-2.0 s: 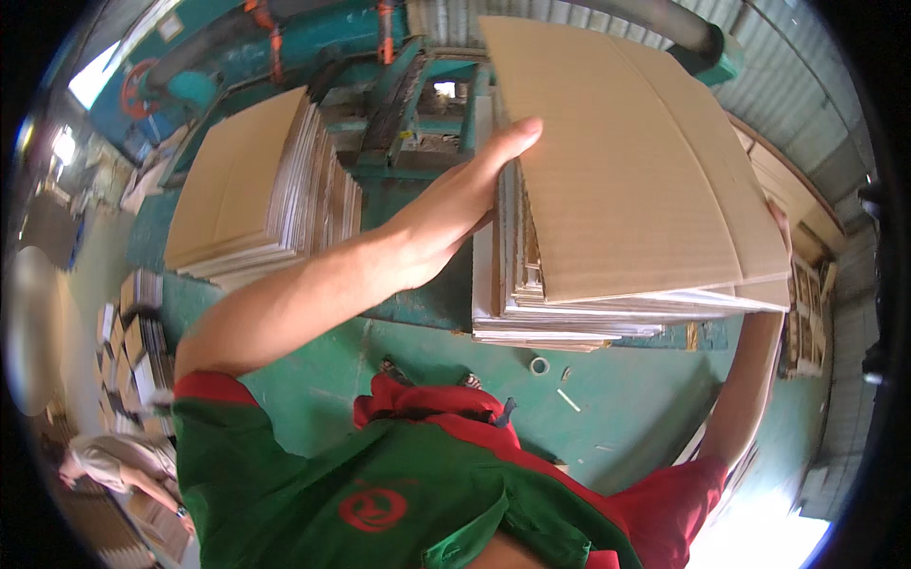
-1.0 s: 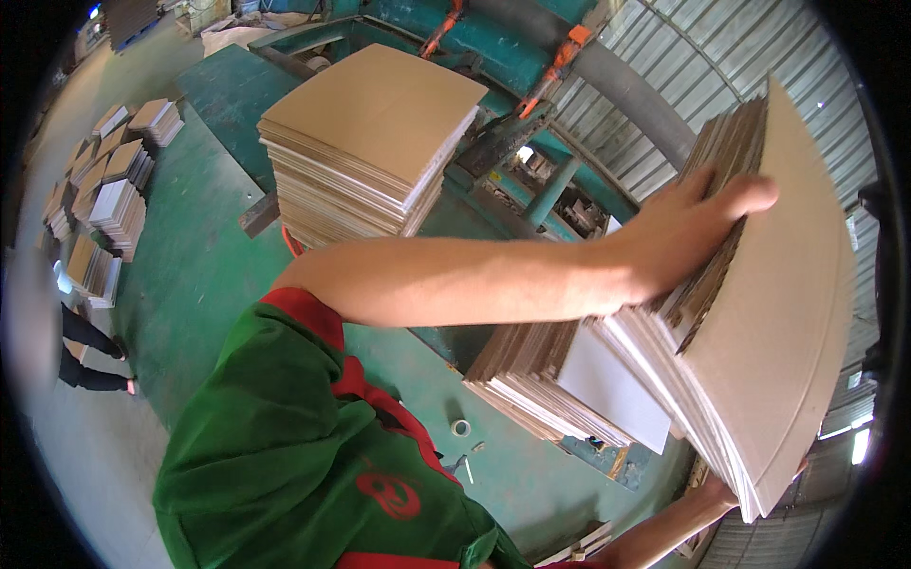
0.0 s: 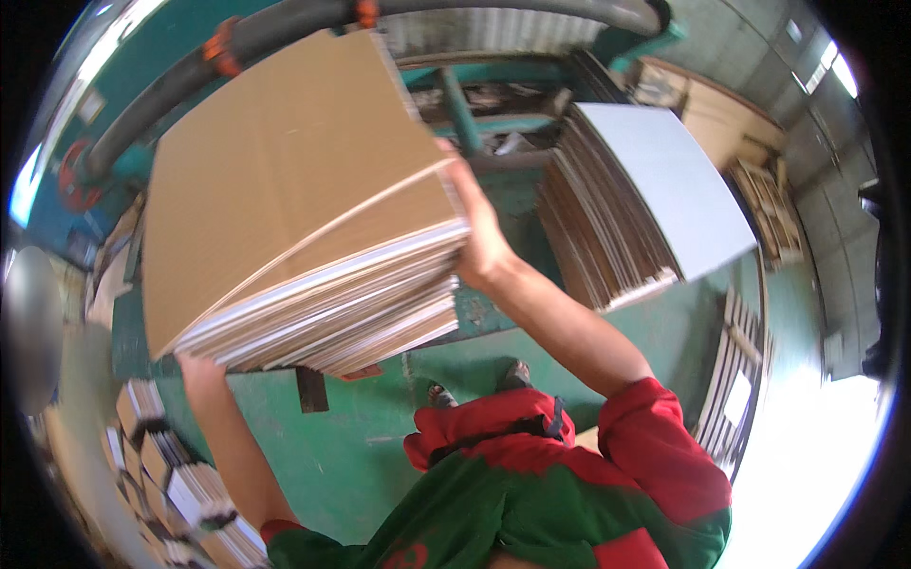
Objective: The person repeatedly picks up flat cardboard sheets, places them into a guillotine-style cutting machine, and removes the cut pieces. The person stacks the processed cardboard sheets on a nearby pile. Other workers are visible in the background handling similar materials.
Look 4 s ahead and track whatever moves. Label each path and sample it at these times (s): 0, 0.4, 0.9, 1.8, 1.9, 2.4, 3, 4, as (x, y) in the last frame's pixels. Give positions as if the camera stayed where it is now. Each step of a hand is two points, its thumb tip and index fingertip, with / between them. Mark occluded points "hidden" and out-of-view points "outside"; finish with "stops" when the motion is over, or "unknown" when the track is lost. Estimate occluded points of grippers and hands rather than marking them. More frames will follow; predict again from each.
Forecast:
thick stack of white-topped cardboard sheets: (648, 199) (648, 199) (639, 195) (662, 153) (674, 119) outside (289, 54) (250, 60)
left hand: (165, 312)/(187, 293) (342, 463)/(298, 421) (615, 213)/(588, 199) (642, 170)/(614, 156) (661, 118)/(622, 99) unknown
right hand: (448, 148)/(426, 148) (759, 310)/(741, 257) (694, 219)/(664, 218) (709, 153)/(670, 136) (725, 131)/(682, 107) (654, 3)/outside (499, 66)/(429, 81) unknown

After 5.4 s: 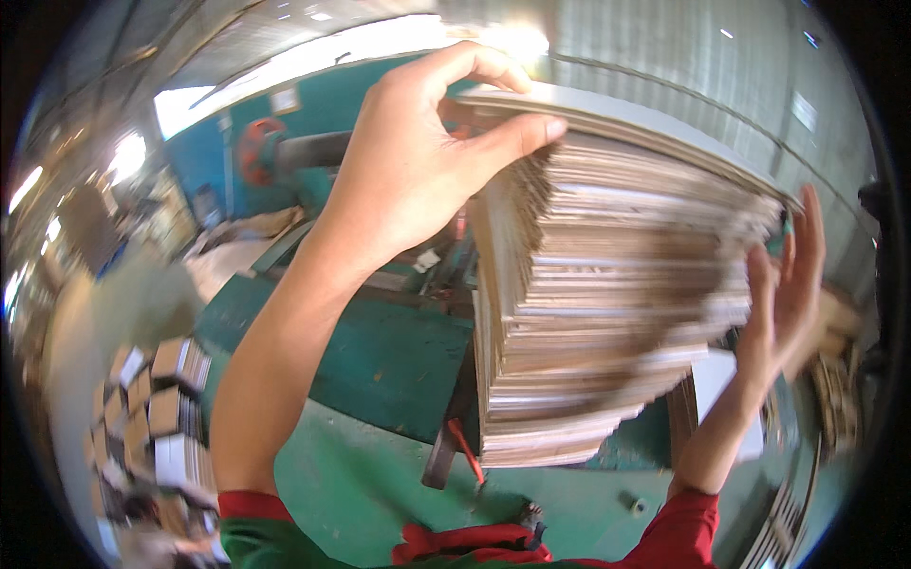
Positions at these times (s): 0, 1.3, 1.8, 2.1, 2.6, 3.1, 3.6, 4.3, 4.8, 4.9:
thin bundle of white cardboard sheets: (633, 128) (211, 304) (240, 318) (307, 326) (384, 348) (408, 334) (421, 336) (438, 289) (420, 302) (404, 333)
left hand: (542, 135)/(529, 98) (293, 356)/(244, 355) (225, 358)/(193, 335) (282, 343)/(270, 326) (355, 350)/(349, 327) (371, 343)/(364, 336) (385, 346)/(374, 330) (416, 301)/(402, 295) (407, 315)/(395, 310) (383, 340)/(377, 340)
right hand: (759, 246)/(810, 199) (599, 341)/(438, 249) (364, 351)/(368, 345) (382, 370)/(399, 346) (429, 382)/(447, 372) (446, 381)/(446, 388) (449, 385)/(438, 393) (478, 339)/(470, 347) (489, 360)/(476, 372) (461, 392)/(454, 404)

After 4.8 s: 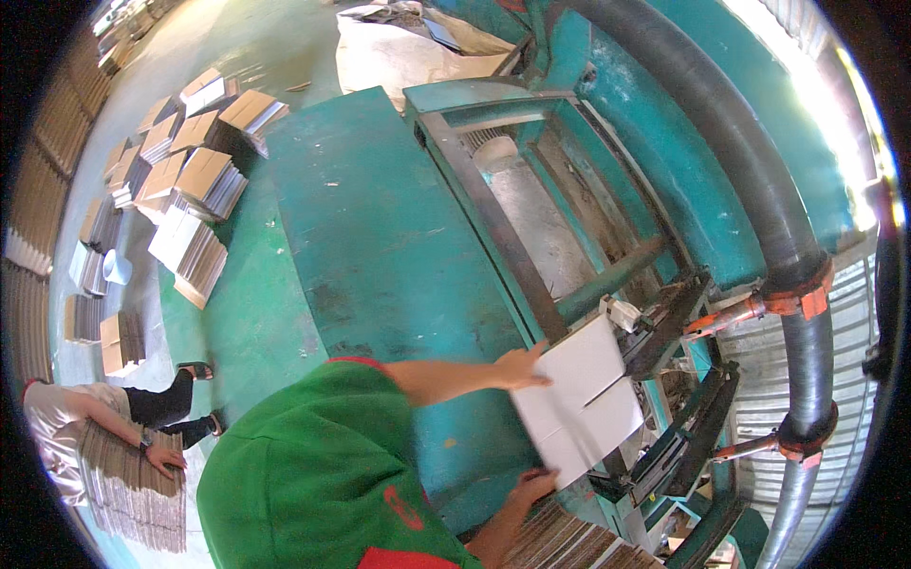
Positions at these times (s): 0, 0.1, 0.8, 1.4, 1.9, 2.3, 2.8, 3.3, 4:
thin bundle of white cardboard sheets: (576, 401) (528, 416) (315, 218) (347, 206) (333, 191) stops
thin bundle of brown cardboard sheets: hidden hidden hidden hidden hidden hidden hidden outside (498, 455)
left hand: (548, 382)/(541, 345) (497, 396)/(488, 369) (291, 260)/(276, 266) (317, 240)/(296, 240) (513, 366)/(547, 337) unknown
right hand: (559, 473)/(539, 474) (509, 480)/(491, 481) (404, 435)/(404, 433) (344, 442)/(351, 442) (365, 470)/(372, 468) (390, 532)/(390, 522) (400, 529)/(404, 517) outside (484, 489)/(519, 491)

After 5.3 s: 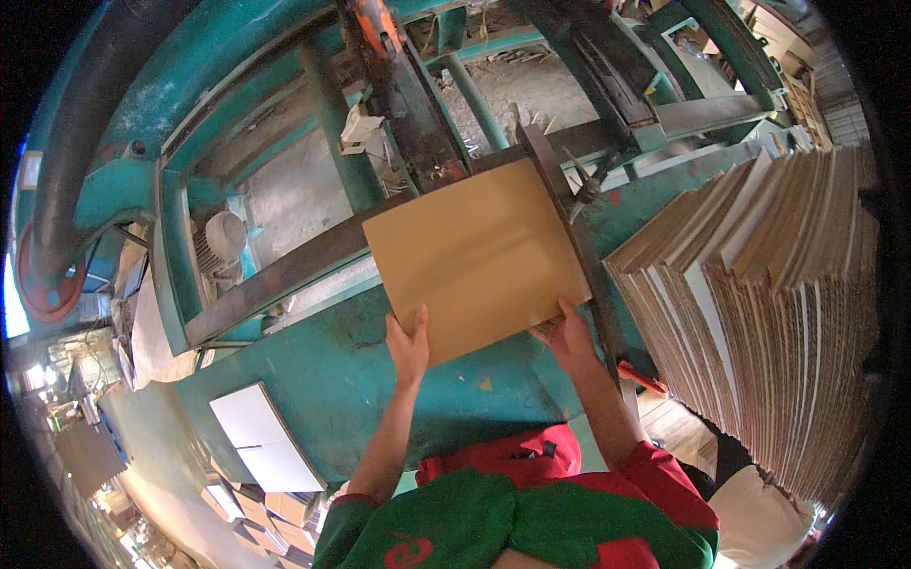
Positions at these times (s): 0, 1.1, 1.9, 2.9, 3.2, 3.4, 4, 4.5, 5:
thin bundle of brown cardboard sheets: (477, 260) (407, 328) (263, 448) hidden hidden hidden (262, 449) stops
thin bundle of white cardboard sheets: hidden hidden hidden hidden hidden hidden (579, 403) (430, 423) (438, 356)
left hand: (423, 310)/(406, 309) (364, 377)/(357, 368) (297, 459)/(296, 448) unknown
right hand: (559, 295)/(548, 293) (549, 331)/(537, 344) (483, 456)/(483, 450) (593, 442)/(591, 442) (600, 431)/(597, 435) (613, 415)/(608, 416) (646, 454)/(623, 428) (539, 455)/(562, 419) (531, 344)/(549, 311)

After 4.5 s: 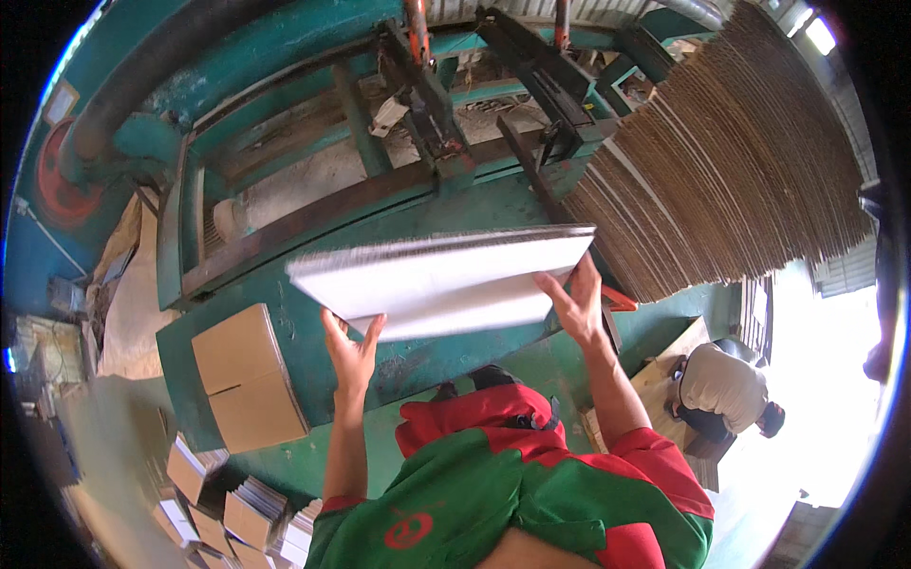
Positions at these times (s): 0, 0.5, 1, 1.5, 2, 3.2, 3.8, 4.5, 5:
thin bundle of white cardboard sheets: (444, 280) (441, 265) (440, 283) (452, 218) (450, 173) (401, 290) (249, 408) (244, 382) (244, 382)
left hand: (381, 320)/(345, 299) (391, 287)/(361, 271) (402, 287)/(376, 271) (424, 256)/(401, 258) (422, 192)/(392, 203) (361, 333)/(357, 338) (278, 448)/(285, 451) (261, 336)/(239, 330) (770, 9)/outside
right hand: (541, 278)/(551, 253) (516, 250)/(526, 227) (501, 257)/(509, 236) (536, 236)/(524, 247) (520, 191)/(509, 209) (507, 292)/(496, 303) (462, 313)/(460, 314) (515, 375)/(517, 367) (590, 371)/(587, 365)

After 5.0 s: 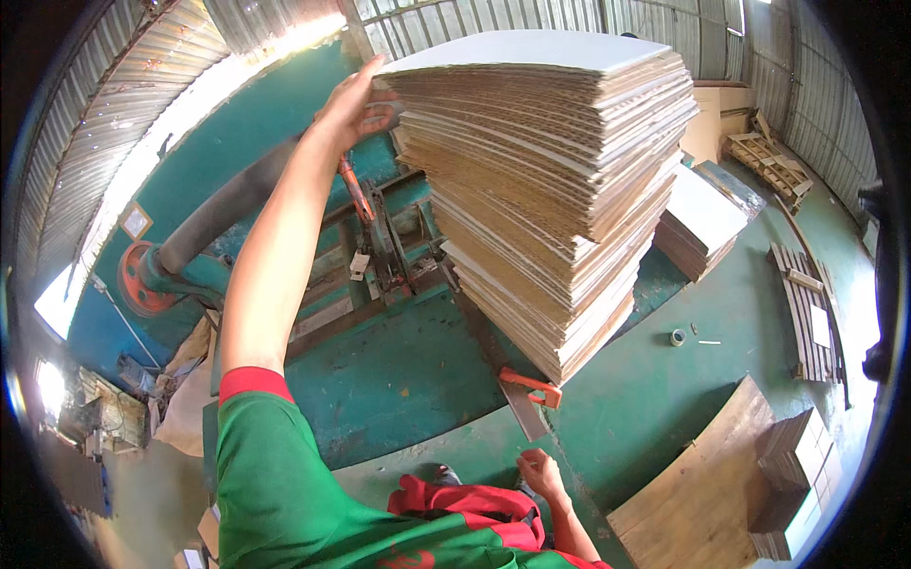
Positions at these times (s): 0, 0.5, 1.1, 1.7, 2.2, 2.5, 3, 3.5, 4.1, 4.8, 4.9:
thin bundle of white cardboard sheets: (527, 54) (534, 67) (531, 289) (393, 362) (419, 379) (419, 350) (425, 343) (411, 346) (434, 344) (425, 341) (419, 325)
left hand: (389, 55)/(380, 71) (386, 62)/(387, 75) (311, 347)/(335, 325) (325, 400)/(296, 377) (357, 400)/(335, 389) (364, 386)/(343, 383) (369, 385)/(351, 385) (372, 389)/(359, 399) (397, 372)/(381, 385) (390, 366)/(372, 377) (384, 348)/(368, 361)
right hand: (520, 461)/(525, 457) (522, 464)/(525, 461) (475, 426)/(471, 423) (421, 359)/(429, 334) (442, 358)/(443, 343) (440, 353)/(448, 341) (449, 351)/(456, 340) (466, 362)/(473, 356) (484, 352)/(485, 367) (473, 346)/(466, 365) (467, 330)/(460, 350)

